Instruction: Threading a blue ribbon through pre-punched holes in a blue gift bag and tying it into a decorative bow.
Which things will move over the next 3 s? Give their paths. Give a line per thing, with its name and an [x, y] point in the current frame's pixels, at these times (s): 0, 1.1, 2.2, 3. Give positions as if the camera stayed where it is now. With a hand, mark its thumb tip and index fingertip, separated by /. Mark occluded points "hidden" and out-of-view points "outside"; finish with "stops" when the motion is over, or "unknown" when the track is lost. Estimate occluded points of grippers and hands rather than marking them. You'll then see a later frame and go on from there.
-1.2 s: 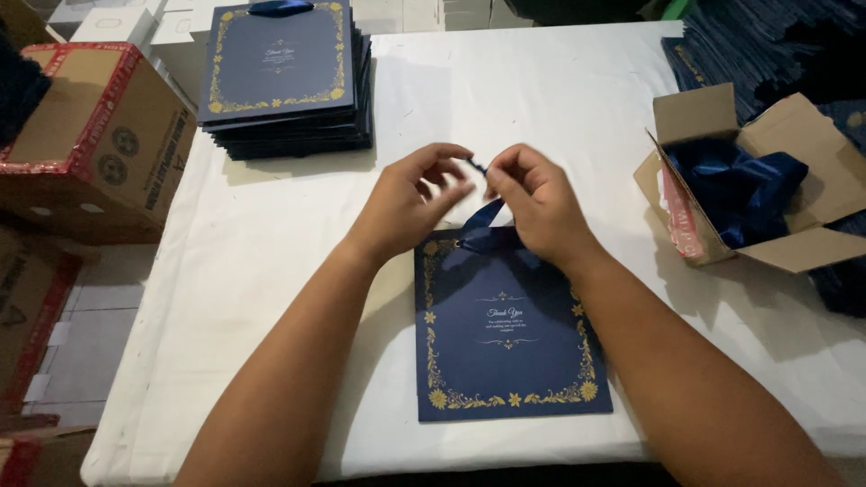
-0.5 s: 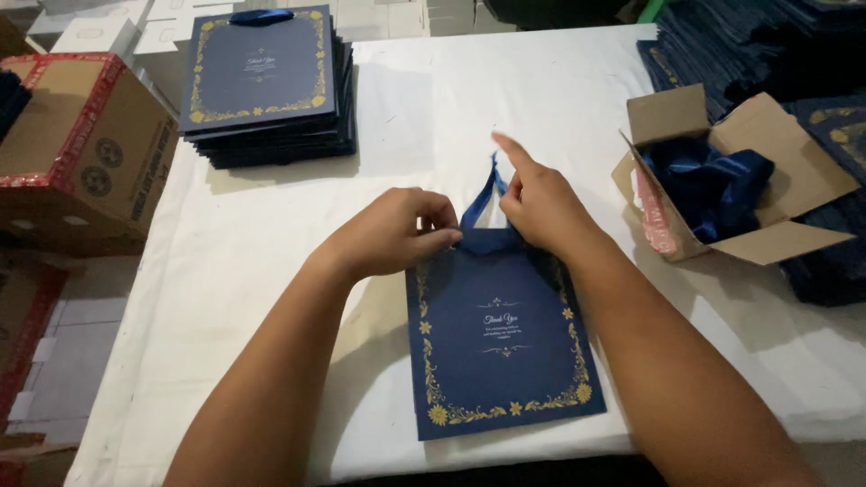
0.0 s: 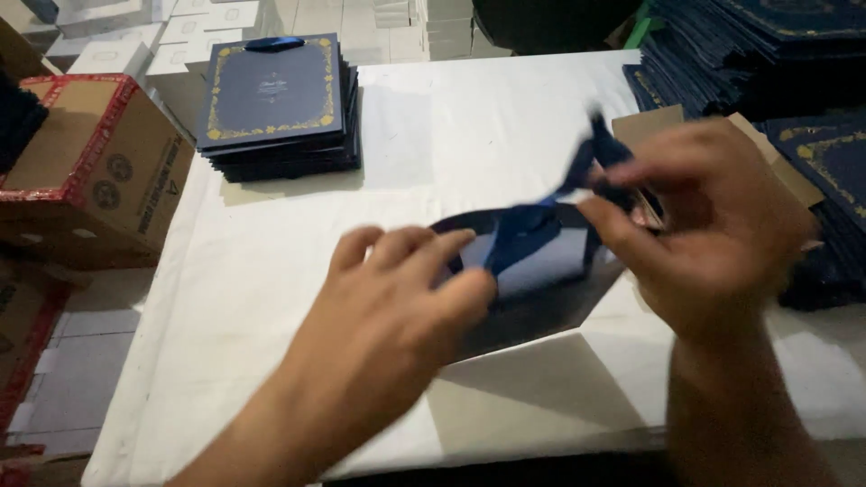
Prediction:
navy gift bag with gold floral border: [525, 277] [568, 404] [526, 335] [493, 286]
blue satin ribbon: [548, 210] [549, 428] hidden [452, 224]
left hand: [456, 305]/[475, 292] outside [449, 303]/[438, 285] [416, 254]/[403, 239]
right hand: [600, 186]/[622, 180] outside/[578, 420] [707, 429]/[664, 279] [544, 316]/[576, 254]

